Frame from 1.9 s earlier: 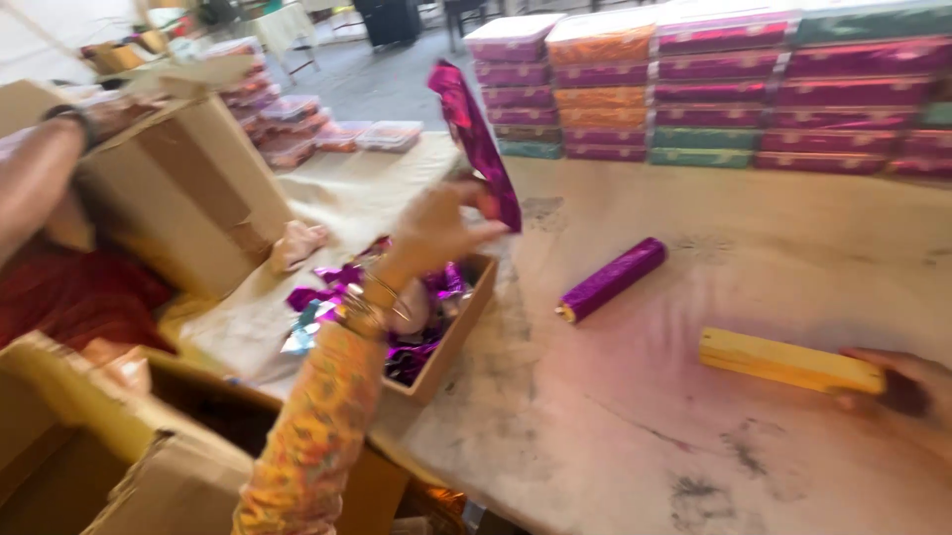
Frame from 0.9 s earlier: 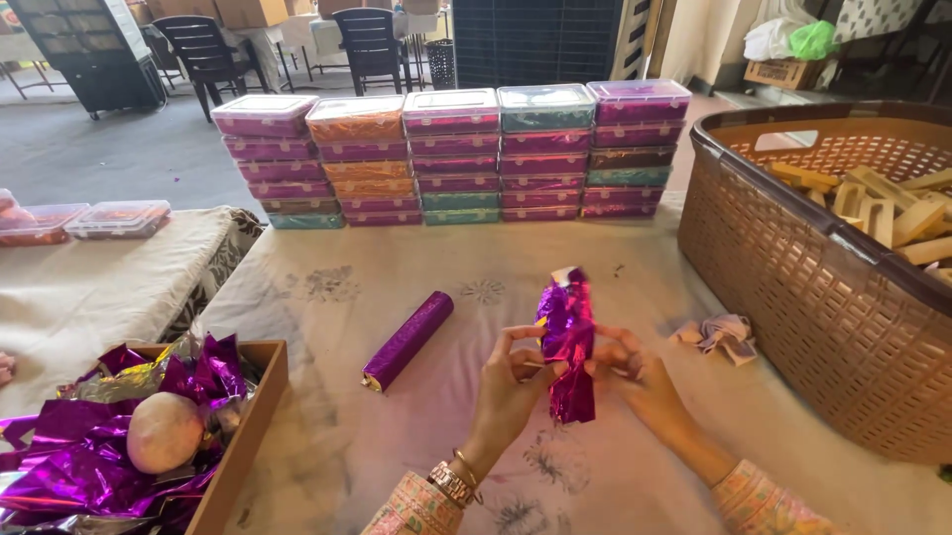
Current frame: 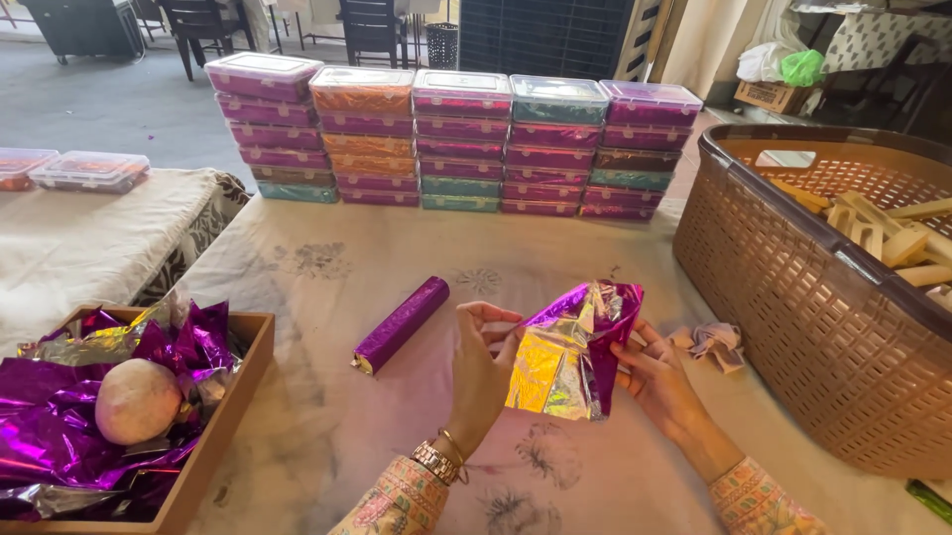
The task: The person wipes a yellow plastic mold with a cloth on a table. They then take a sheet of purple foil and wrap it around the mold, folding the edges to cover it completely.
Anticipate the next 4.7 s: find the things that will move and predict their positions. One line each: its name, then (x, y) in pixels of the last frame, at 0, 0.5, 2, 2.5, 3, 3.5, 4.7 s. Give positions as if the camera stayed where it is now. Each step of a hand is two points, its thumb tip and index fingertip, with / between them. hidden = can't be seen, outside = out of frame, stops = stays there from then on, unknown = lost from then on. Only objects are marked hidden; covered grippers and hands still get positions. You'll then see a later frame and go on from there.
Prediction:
purple foil sheet with silver backing: (574, 349) (589, 347) (546, 332) (532, 310) (491, 277) (498, 287) (527, 324)
left hand: (524, 328)/(502, 316) (535, 350)/(555, 334) (513, 329)/(517, 306) (536, 370)/(540, 367) (519, 350)/(516, 332) (500, 343)/(524, 314) (572, 465)/(579, 407)
right hand: (617, 344)/(613, 321) (637, 340)/(619, 334) (608, 355)/(602, 330) (607, 356)/(596, 319) (578, 387)/(573, 348) (584, 396)/(578, 359) (592, 384)/(585, 347)

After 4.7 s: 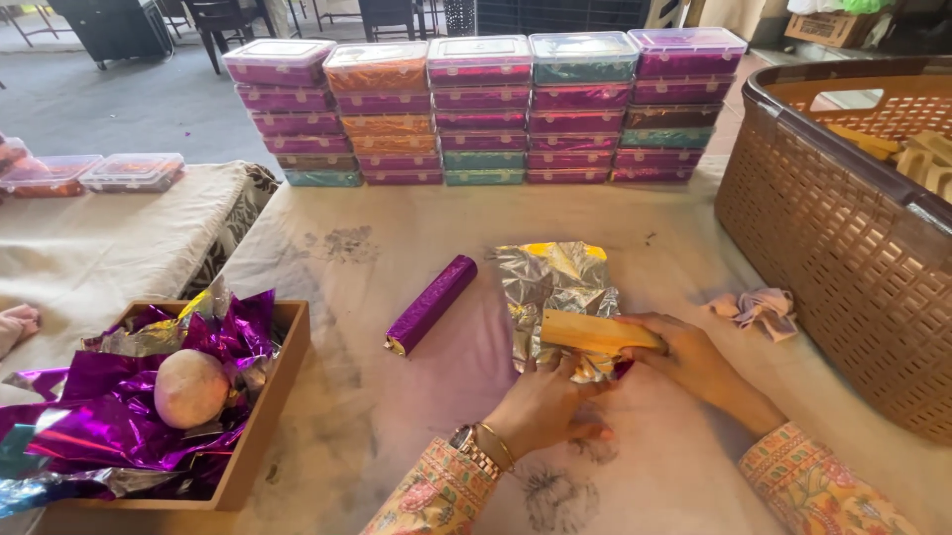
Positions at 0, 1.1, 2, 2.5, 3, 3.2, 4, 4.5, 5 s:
yellow plastic mold: (598, 334) (582, 346) (593, 351) (590, 354) (589, 343) (586, 341) (592, 334) (586, 336) (581, 341)
left hand: (609, 439)/(615, 381) (644, 472)/(625, 389) (563, 363)/(552, 325) (553, 376)/(547, 322) (553, 354)/(536, 335) (552, 365)/(540, 335) (559, 361)/(552, 341) (554, 353)/(544, 344) (548, 342)/(537, 331)
right hand: (628, 356)/(620, 319) (613, 363)/(604, 329) (619, 369)/(606, 331) (623, 366)/(613, 324) (625, 347)/(620, 319) (621, 354)/(618, 315) (622, 354)/(620, 318) (623, 356)/(622, 334) (623, 358)/(622, 342)

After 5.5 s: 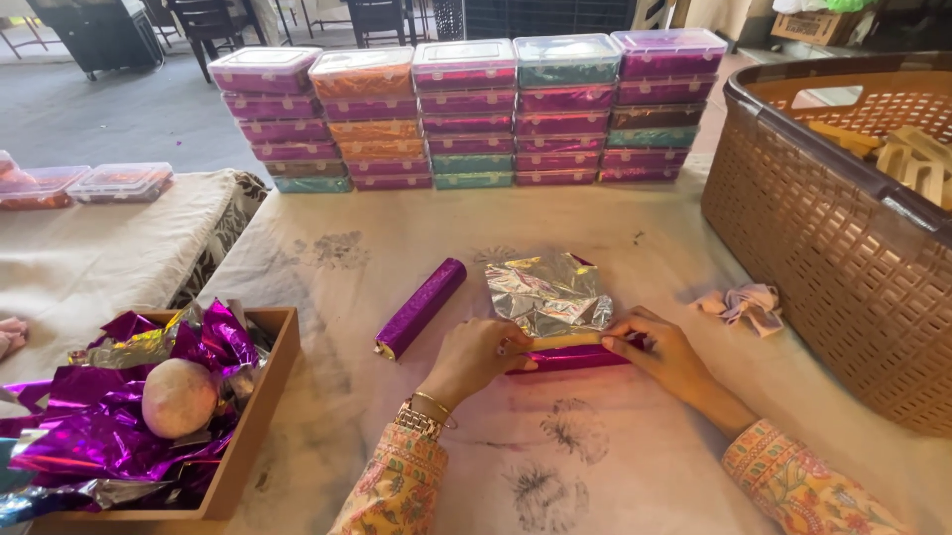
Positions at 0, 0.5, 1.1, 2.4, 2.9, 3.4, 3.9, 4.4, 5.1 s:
purple foil sheet with silver backing: (553, 309) (562, 320) (561, 335) (563, 339) (562, 337) (563, 338) (564, 336) (567, 345) (564, 349)
left hand: (534, 365)/(525, 343) (533, 358)/(526, 345) (525, 354)/(515, 350) (556, 378)/(544, 348) (554, 372)/(536, 337) (552, 364)/(533, 344) (542, 383)/(536, 347) (545, 389)/(533, 357) (515, 337)/(484, 294)
right hand: (609, 344)/(611, 343) (618, 332)/(608, 338) (607, 345)/(610, 351) (597, 372)/(591, 337) (601, 371)/(593, 343) (601, 364)/(590, 343) (600, 359)/(590, 343) (600, 352)/(596, 336) (599, 383)/(598, 346)

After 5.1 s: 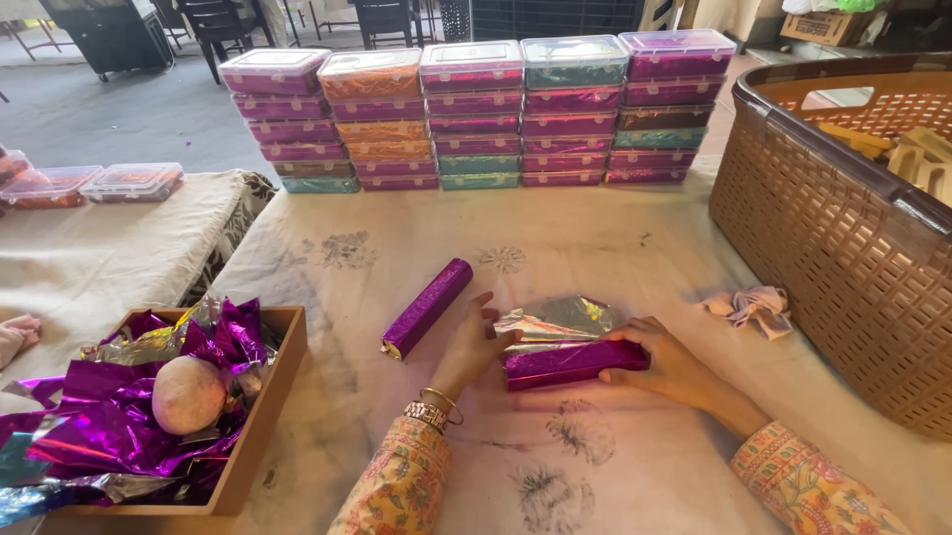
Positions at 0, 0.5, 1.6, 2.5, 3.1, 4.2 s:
purple foil sheet with silver backing: (570, 349) (567, 346) (572, 348) (573, 349) (576, 360) (580, 369)
left hand: (520, 337)/(489, 294) (525, 339)/(480, 296) (551, 358)/(501, 281) (549, 356)/(508, 282) (548, 365)/(547, 349) (549, 358)/(547, 358)
right hand: (604, 382)/(603, 346) (601, 379)/(599, 333) (616, 346)/(608, 308) (617, 370)/(615, 332) (614, 358)/(613, 346) (618, 371)/(610, 354)

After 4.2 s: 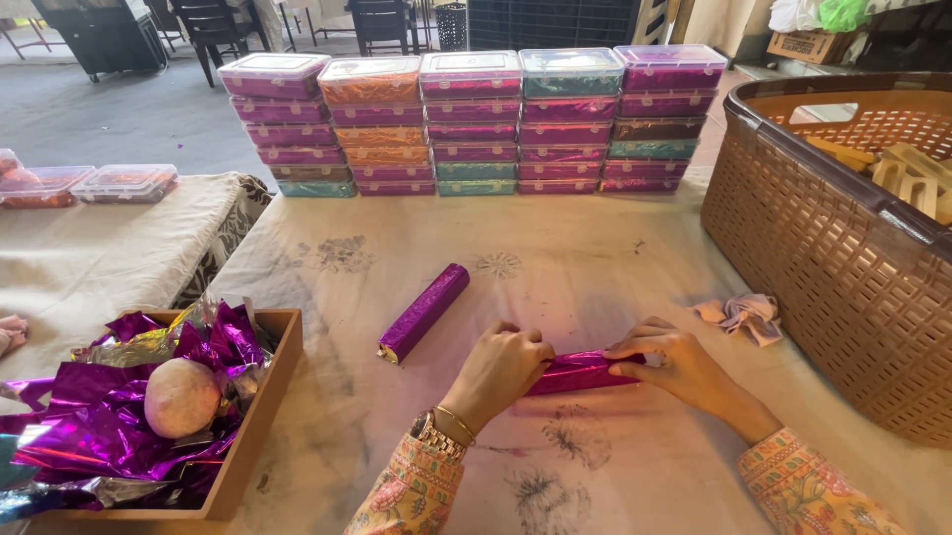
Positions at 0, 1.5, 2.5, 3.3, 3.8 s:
purple foil sheet with silver backing: (580, 372) (583, 360) (463, 305) (460, 303) (448, 324)
left hand: (550, 361)/(547, 361) (566, 388)/(556, 349) (450, 329)/(438, 324) (448, 327)/(438, 317) (586, 357)/(564, 351)
right hand: (617, 375)/(610, 357) (609, 375)/(602, 340) (607, 371)/(598, 334) (608, 373)/(598, 340) (719, 331)/(711, 307)

